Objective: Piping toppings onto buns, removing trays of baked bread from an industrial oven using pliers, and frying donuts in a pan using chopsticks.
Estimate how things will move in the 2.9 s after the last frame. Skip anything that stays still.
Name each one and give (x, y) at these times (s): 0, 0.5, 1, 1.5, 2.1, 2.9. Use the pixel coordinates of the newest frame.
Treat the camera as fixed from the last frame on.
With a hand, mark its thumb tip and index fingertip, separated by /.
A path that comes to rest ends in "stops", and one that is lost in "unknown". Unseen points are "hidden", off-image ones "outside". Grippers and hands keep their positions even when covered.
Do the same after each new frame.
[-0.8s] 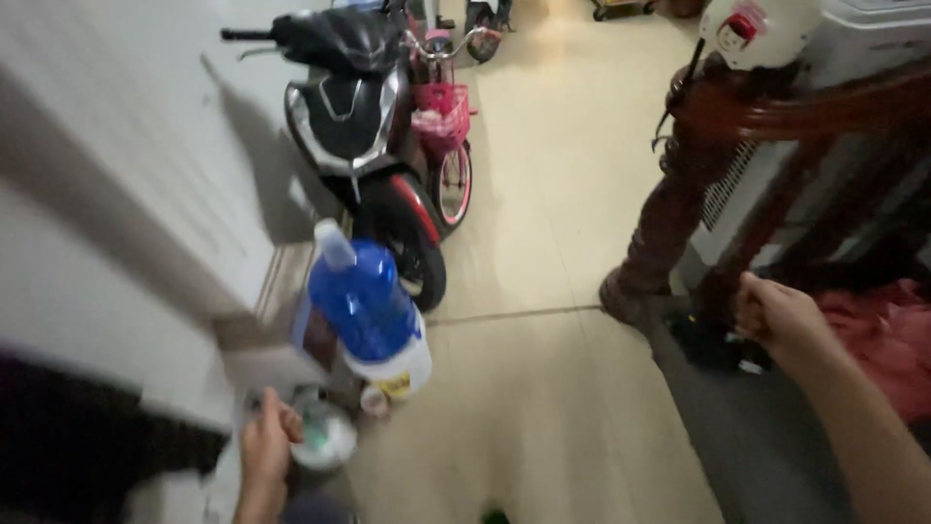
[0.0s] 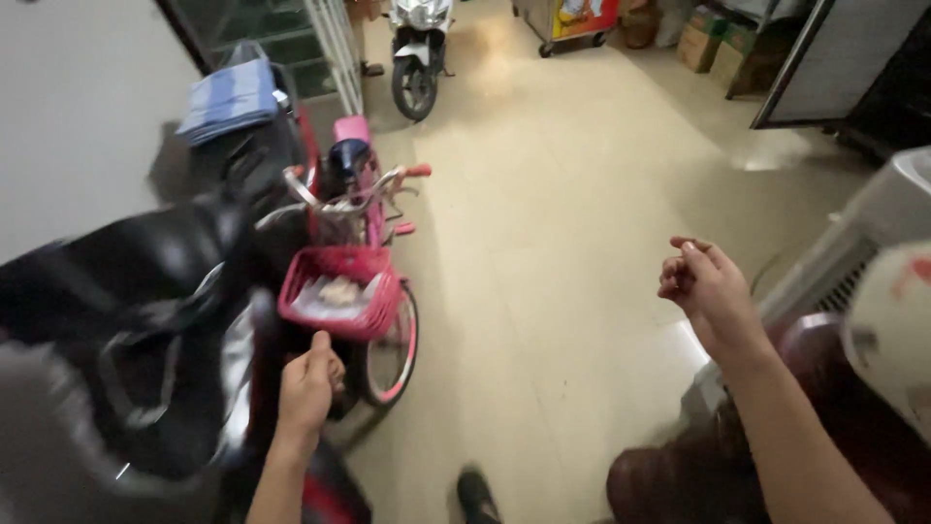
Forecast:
left hand: (319, 338)/(327, 380) (501, 85)/(496, 111) (650, 33)/(644, 48) outside outside outside
right hand: (689, 248)/(674, 244) (807, 139)/(793, 142) (927, 60)/(910, 65) outside outside outside

